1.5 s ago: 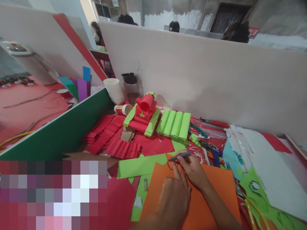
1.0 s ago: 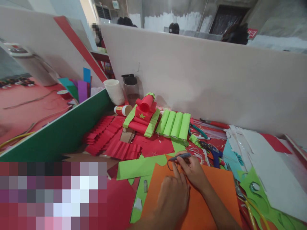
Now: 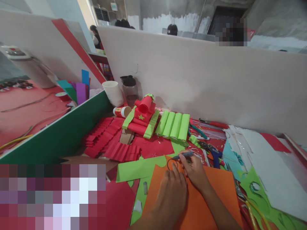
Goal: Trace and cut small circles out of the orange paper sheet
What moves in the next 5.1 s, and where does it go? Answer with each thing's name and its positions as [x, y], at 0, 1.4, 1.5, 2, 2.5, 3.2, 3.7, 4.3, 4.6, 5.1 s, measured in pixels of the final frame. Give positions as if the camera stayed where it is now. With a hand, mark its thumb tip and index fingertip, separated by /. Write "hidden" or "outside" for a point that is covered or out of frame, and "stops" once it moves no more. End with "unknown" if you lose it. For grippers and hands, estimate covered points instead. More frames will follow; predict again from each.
blue-grey marker pen: [183, 156] [187, 157] [186, 156] [187, 156] [192, 155] [190, 160] [191, 159] [189, 158] [186, 157] [182, 157]
small clear pen cap: [145, 188] [145, 188] [145, 188] [145, 188] hidden hidden [160, 157] [169, 153] [171, 154] [172, 154]
left hand: [181, 184]/[180, 171] [177, 180]/[177, 175] [178, 180]/[177, 175] [177, 179]/[177, 174] [174, 166]/[173, 171] [143, 192]/[148, 189] [161, 158]/[161, 159] [171, 150]/[166, 150] [173, 153]/[169, 151] [174, 155]/[174, 154]
right hand: [180, 156]/[178, 156] [184, 154]/[183, 159] [183, 154]/[182, 158] [184, 154]/[183, 159] [189, 152]/[186, 155] [187, 157]/[186, 157] [189, 156]/[188, 157] [188, 155]/[186, 155] [187, 155]/[184, 155] [184, 158]/[182, 152]

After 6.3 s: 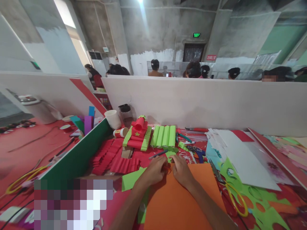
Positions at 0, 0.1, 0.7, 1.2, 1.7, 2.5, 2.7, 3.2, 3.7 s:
orange paper sheet: [183, 198] [183, 198] [180, 202] [185, 195] [179, 170] [177, 159] [175, 152] [174, 132] [167, 128]
red and yellow scissors: [224, 185] [224, 185] [224, 185] [224, 185] [224, 185] [224, 187] [225, 186] [199, 168] [189, 173]
left hand: [164, 170]/[166, 168] [161, 168]/[164, 165] [162, 169]/[167, 167] [162, 176]/[166, 173] [158, 162]/[159, 158] [161, 159]/[161, 156] [159, 155]/[160, 154] [161, 145]/[160, 145] [159, 145]/[158, 142]
right hand: [176, 167]/[169, 160] [176, 166]/[169, 160] [172, 169]/[164, 167] [169, 167]/[163, 169] [217, 172]/[216, 170] [223, 189]/[223, 184] [224, 187]/[222, 183] [197, 176]/[194, 166] [192, 172]/[181, 173]

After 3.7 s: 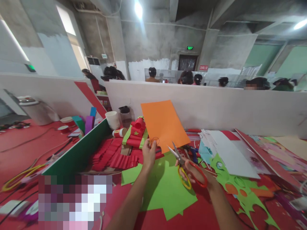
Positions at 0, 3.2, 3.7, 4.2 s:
orange paper sheet: [164, 125] [157, 125] [157, 126] [159, 127]
left hand: [156, 141]/[155, 140] [164, 145]/[161, 144] stops

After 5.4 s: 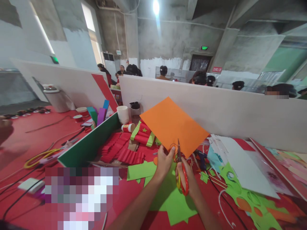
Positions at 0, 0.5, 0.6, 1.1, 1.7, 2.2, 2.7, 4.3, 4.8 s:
orange paper sheet: [174, 127] [175, 127] [175, 127] [175, 127] [168, 127] [169, 137] [168, 136] [173, 138] [174, 138]
left hand: [175, 147]/[172, 144] [175, 147]/[172, 144] [175, 147]/[172, 144] [174, 146]/[171, 143] [172, 146]/[167, 137] [171, 145]/[167, 137] [171, 145]/[166, 137] [173, 146]/[172, 142] [173, 146]/[172, 144]
right hand: [177, 162]/[174, 160] [178, 162]/[175, 164] [178, 162]/[175, 163] [175, 165]/[174, 163] [174, 166]/[172, 164] [174, 167]/[176, 164] [176, 168]/[178, 166] unknown

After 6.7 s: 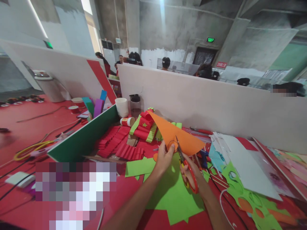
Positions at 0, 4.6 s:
orange paper sheet: [177, 136] [188, 143]

